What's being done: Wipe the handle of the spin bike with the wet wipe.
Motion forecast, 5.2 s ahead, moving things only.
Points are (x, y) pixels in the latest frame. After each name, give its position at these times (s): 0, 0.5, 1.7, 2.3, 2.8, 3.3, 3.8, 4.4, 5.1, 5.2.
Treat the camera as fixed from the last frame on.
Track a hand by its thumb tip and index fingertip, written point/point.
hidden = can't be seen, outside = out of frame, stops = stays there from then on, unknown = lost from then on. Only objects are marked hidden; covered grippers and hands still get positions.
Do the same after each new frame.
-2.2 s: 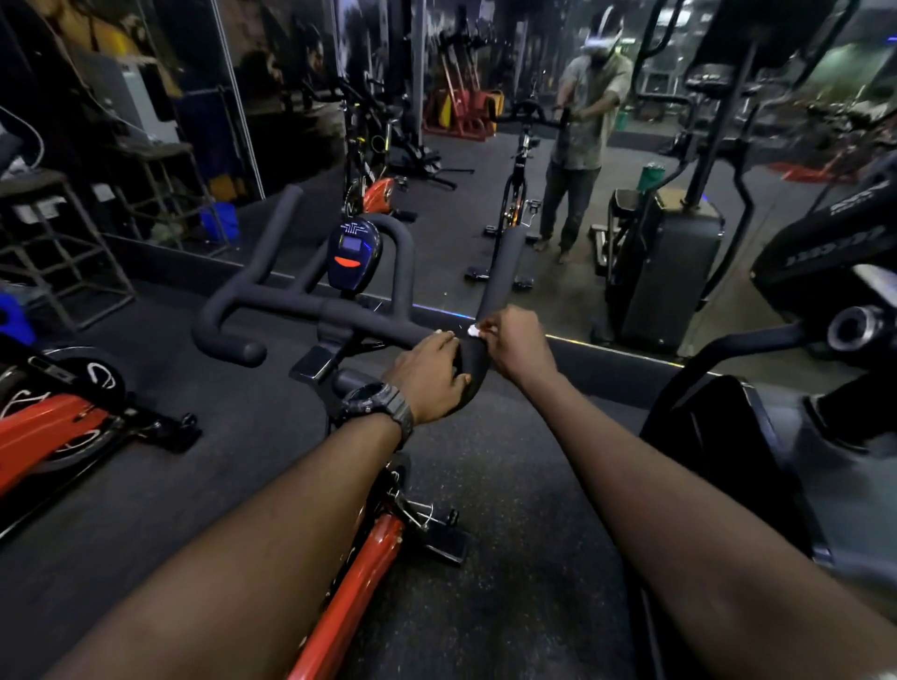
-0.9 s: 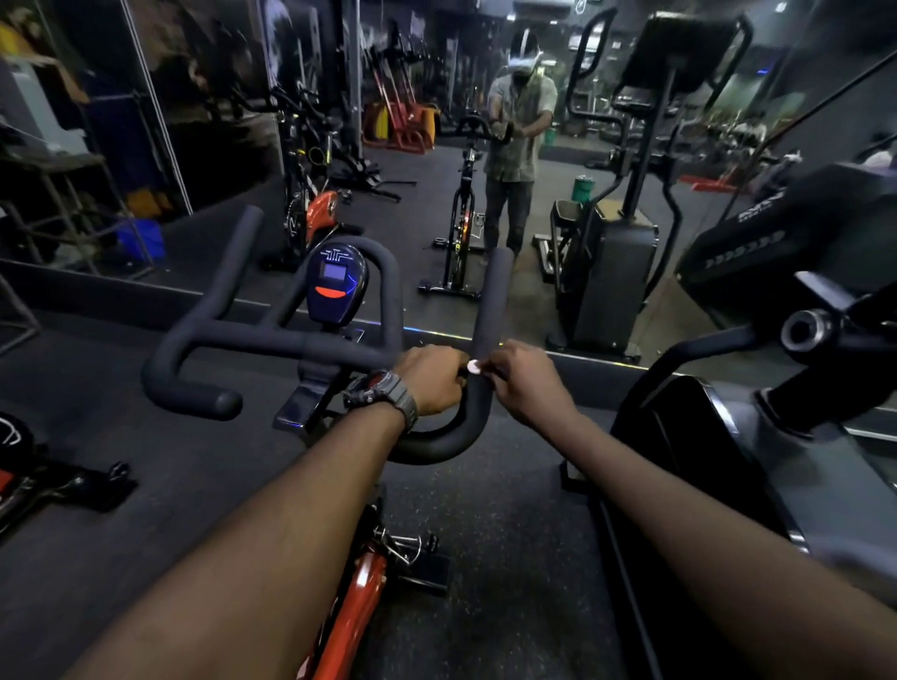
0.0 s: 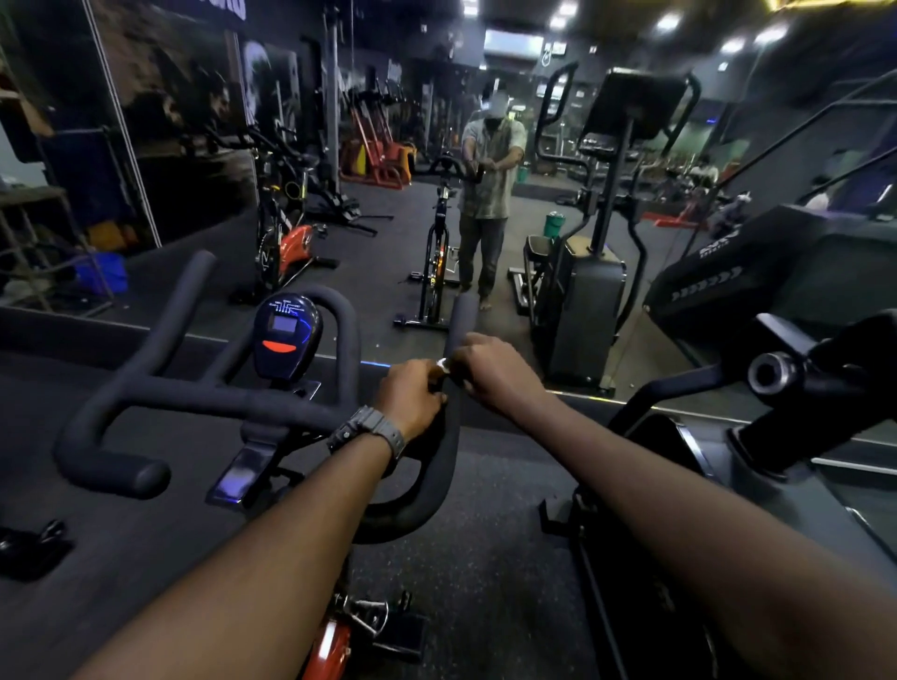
white wet wipe: (443, 365) (443, 373) (447, 346) (459, 287) (473, 335) (469, 359) (472, 351) (464, 422) (441, 399) (432, 419)
left hand: (442, 398)/(441, 386) (442, 385)/(441, 379) (454, 379)/(447, 361) (461, 327)/(454, 313) (460, 327)/(453, 297) (456, 362)/(452, 324) (450, 387)/(449, 345) (447, 403)/(448, 365) (429, 429)/(423, 420) (424, 433)/(419, 420)
right hand: (460, 377)/(454, 376) (460, 388)/(450, 382) (464, 349)/(453, 342) (475, 290)/(464, 288) (466, 349)/(458, 337) (463, 361)/(453, 350) (464, 359)/(457, 346) (448, 433)/(447, 421) (445, 412)/(442, 406) (443, 427)/(436, 419)

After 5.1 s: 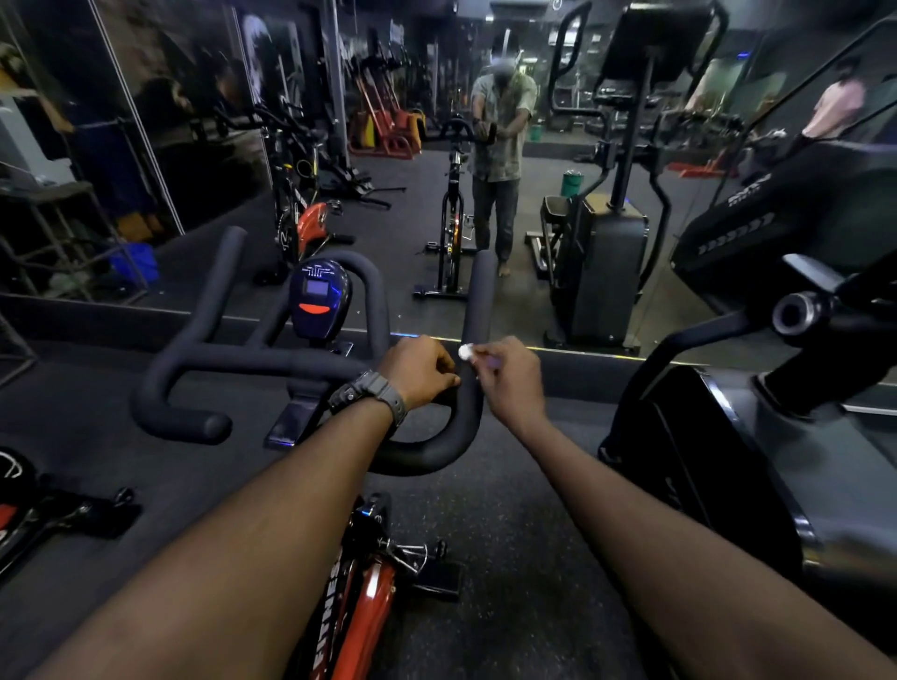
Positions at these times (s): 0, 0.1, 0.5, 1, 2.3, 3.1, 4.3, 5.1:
white wet wipe: (465, 352) (458, 371) (462, 363) (448, 373) (393, 363) (374, 369) (407, 398) hidden
left hand: (456, 379)/(450, 372) (451, 383)/(446, 372) (425, 391)/(423, 374) (424, 388)/(427, 379) (370, 377)/(374, 373) (354, 384)/(357, 378) (378, 385)/(367, 361) (363, 381)/(360, 357)
right hand: (470, 363)/(466, 358) (468, 377)/(461, 370) (463, 365)/(464, 361) (459, 381)/(452, 376) (409, 373)/(408, 370) (390, 376)/(392, 370) (417, 406)/(415, 406) (380, 373)/(377, 368)

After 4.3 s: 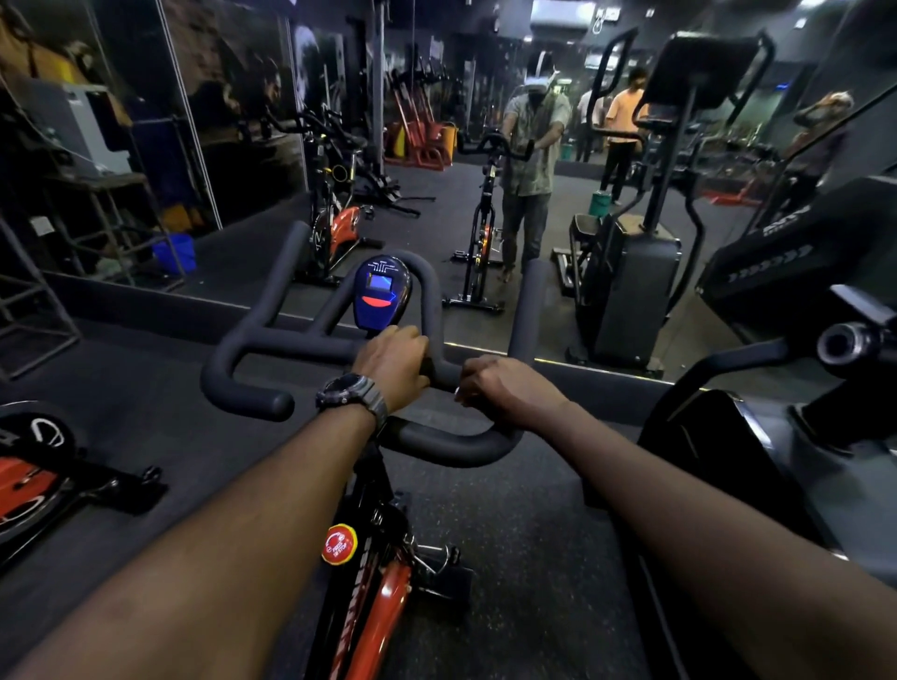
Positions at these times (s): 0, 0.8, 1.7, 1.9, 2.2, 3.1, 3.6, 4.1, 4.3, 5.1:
white wet wipe: (458, 394) hidden (424, 296) (426, 288) (427, 285) (442, 282) (439, 313) (443, 316) (425, 259) (419, 273)
left hand: (431, 379)/(422, 356) (418, 374)/(416, 351) (427, 337)/(425, 328) (434, 340)/(429, 327) (434, 341)/(428, 331) (434, 338)/(428, 303) (439, 333)/(433, 318) (442, 324)/(437, 315) (434, 312)/(429, 307) (374, 226)/(374, 263)
right hand: (468, 402)/(465, 402) (435, 367)/(432, 362) (442, 298)/(428, 298) (448, 309)/(437, 305) (440, 293)/(431, 287) (433, 296)/(424, 293) (435, 326)/(422, 319) (440, 328)/(429, 322) (427, 264)/(419, 260) (429, 274)/(420, 270)

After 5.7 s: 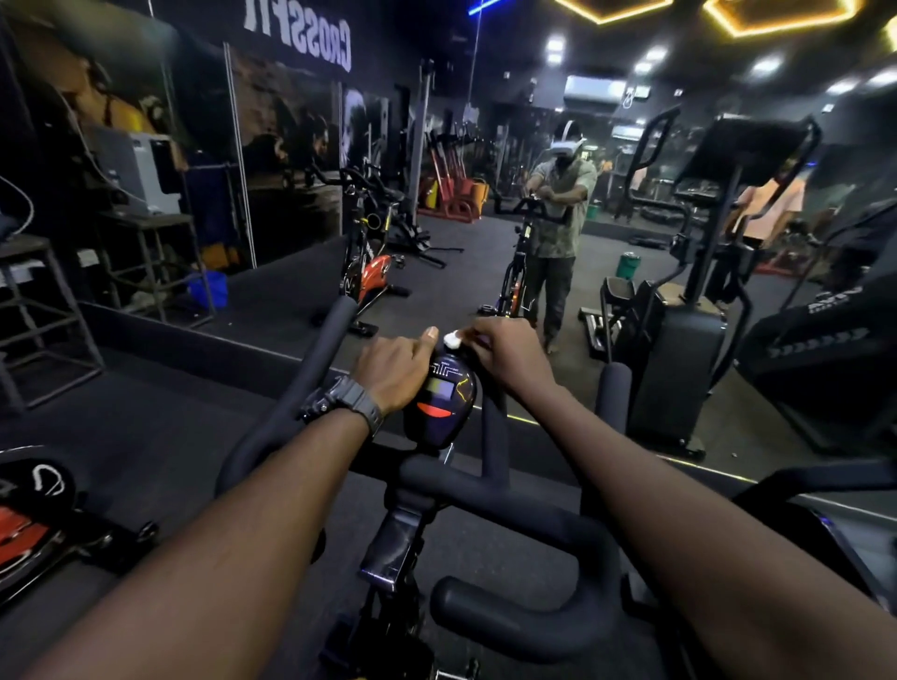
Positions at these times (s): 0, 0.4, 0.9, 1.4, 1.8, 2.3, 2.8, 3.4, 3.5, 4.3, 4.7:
white wet wipe: (453, 339) (455, 334) (448, 339) (433, 336) (435, 340) (458, 345) (482, 361) (420, 347) (425, 348) hidden hidden
left hand: (431, 328)/(427, 350) (438, 323)/(443, 323) (439, 332)/(430, 342) (420, 352)/(418, 346) (421, 357)/(416, 350) (413, 371)/(406, 362) (404, 383)/(408, 362) (391, 385)/(395, 370) (397, 390)/(383, 383) (370, 429)/(345, 430) (366, 436)/(346, 421)
right hand: (467, 343)/(465, 341) (456, 346)/(463, 339) (457, 344)/(473, 356) (456, 349)/(451, 341) (427, 349)/(420, 335) (453, 336)/(464, 334) (470, 350)/(467, 340) (432, 343)/(424, 340) (436, 344)/(429, 338) (390, 354)/(387, 344) (382, 341)/(377, 332)

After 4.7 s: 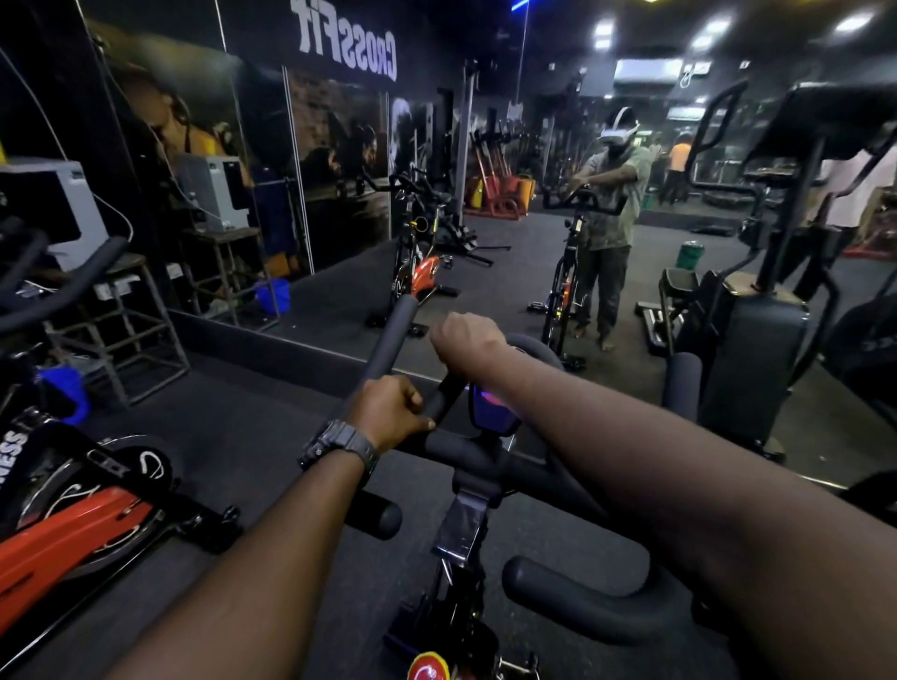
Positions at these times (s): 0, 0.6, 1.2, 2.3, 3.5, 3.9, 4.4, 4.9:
white wet wipe: hidden hidden (438, 451) (500, 483) (493, 489) (462, 497) (461, 510) (438, 457)
left hand: (433, 425)/(415, 411) (423, 437)/(424, 412) (405, 433)/(425, 411) (491, 488)/(478, 447) (449, 500)/(478, 436) (431, 498)/(470, 440) (415, 487)/(472, 437) (425, 476)/(433, 433)
right hand: (446, 335)/(440, 327) (426, 379)/(425, 380) (459, 448)/(445, 450) (507, 482)/(495, 465) (515, 498)/(511, 487) (469, 501)/(465, 485) (465, 513)/(461, 500) (456, 449)/(451, 441)

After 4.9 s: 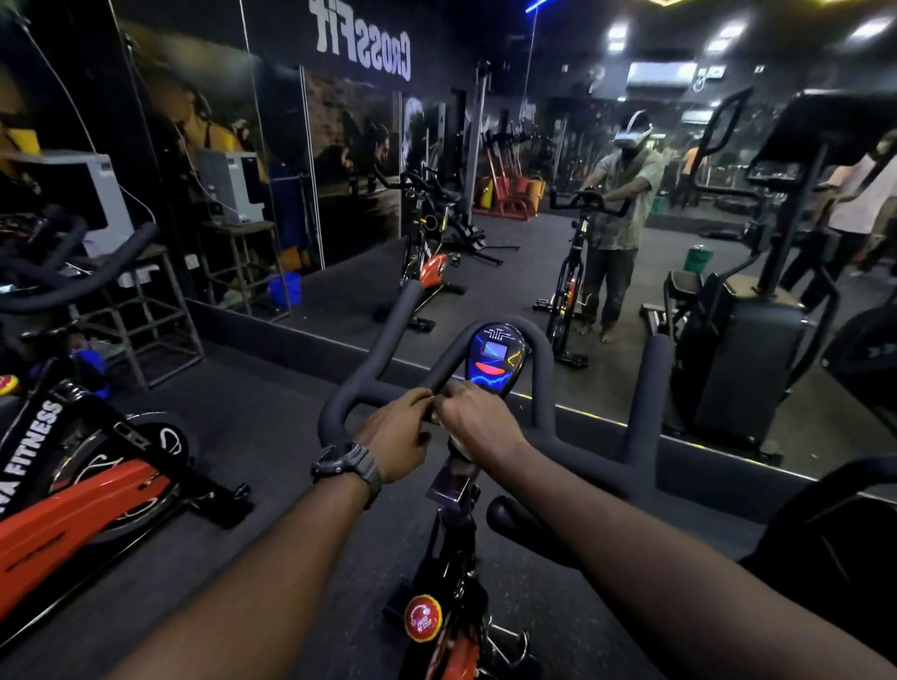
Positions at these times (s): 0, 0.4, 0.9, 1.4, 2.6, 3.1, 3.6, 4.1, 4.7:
white wet wipe: (436, 416) (420, 407) (402, 397) hidden (377, 387) (358, 364) (356, 365) (392, 310) (376, 338)
left hand: (424, 433)/(433, 397) (417, 421)/(409, 393) (378, 414)/(371, 398) (384, 426)/(365, 382) (346, 394)/(352, 385) (344, 388)/(345, 385) (347, 387)/(349, 383) (365, 368)/(365, 364) (366, 364)/(364, 360)
right hand: (452, 410)/(448, 403) (424, 406)/(422, 400) (411, 394)/(412, 388) (378, 389)/(382, 380) (382, 382)/(378, 379) (363, 363)/(372, 362) (367, 365)/(375, 362) (397, 311)/(405, 307) (384, 338)/(388, 335)

